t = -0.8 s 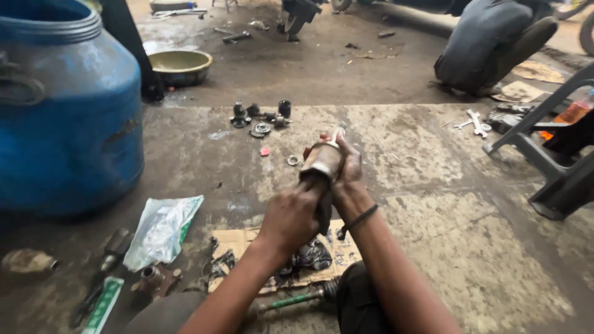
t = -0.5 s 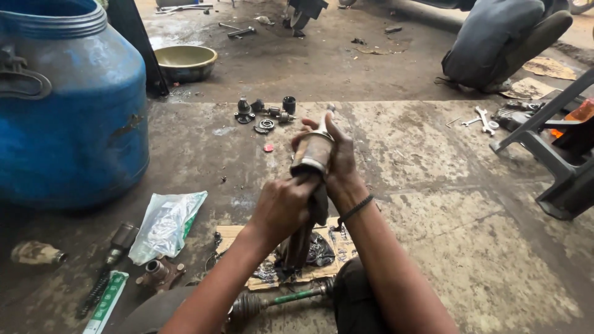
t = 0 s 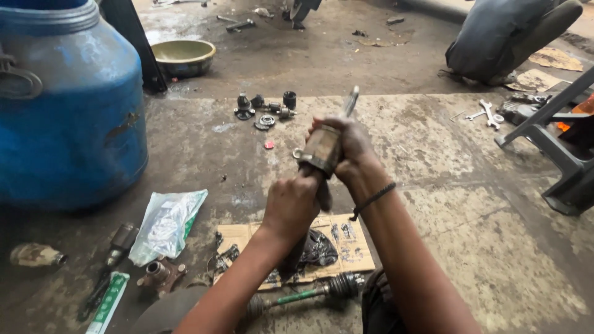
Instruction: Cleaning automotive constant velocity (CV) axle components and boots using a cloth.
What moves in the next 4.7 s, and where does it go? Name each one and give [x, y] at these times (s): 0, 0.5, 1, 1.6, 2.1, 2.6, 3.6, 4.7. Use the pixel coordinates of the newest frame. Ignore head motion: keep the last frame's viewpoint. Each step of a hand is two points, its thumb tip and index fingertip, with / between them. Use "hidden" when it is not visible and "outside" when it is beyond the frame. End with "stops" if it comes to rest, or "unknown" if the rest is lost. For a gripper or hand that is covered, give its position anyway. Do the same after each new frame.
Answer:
metal CV joint housing with splined shaft: [322, 148] [329, 159] [342, 147] [321, 152] [319, 160] [336, 150] [310, 163] [310, 161]
dark gray cleaning cloth: [308, 218] [309, 222] [260, 167] [326, 211] [305, 216] [259, 175] [317, 222] [300, 214]
left hand: [314, 188]/[314, 188] [298, 201]/[317, 182] [254, 136]/[238, 127] [302, 212]/[303, 174] [304, 203]/[322, 189] [226, 138]/[230, 127] [306, 169]/[310, 176] [297, 169]/[300, 176]
right hand: [320, 120]/[315, 123] [329, 134]/[325, 137] [357, 128]/[346, 126] [333, 129]/[319, 133] [325, 140]/[315, 143] [355, 129]/[335, 124] [324, 126]/[311, 134] [315, 137]/[311, 141]

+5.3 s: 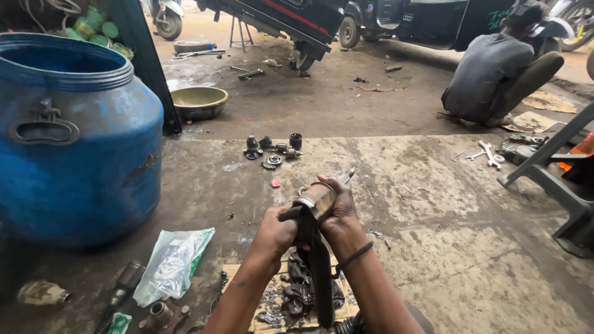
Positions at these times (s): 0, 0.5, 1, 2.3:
metal CV joint housing with splined shaft: [316, 199] [352, 196] [331, 192] [344, 200]
dark gray cleaning cloth: [316, 255] [253, 231] [324, 216] [249, 214]
left hand: [301, 224]/[310, 221] [253, 214]/[259, 201] [324, 212]/[317, 199] [217, 182]/[226, 171]
right hand: [321, 175]/[314, 181] [366, 175]/[350, 176] [338, 176]/[317, 181] [351, 177]/[343, 180]

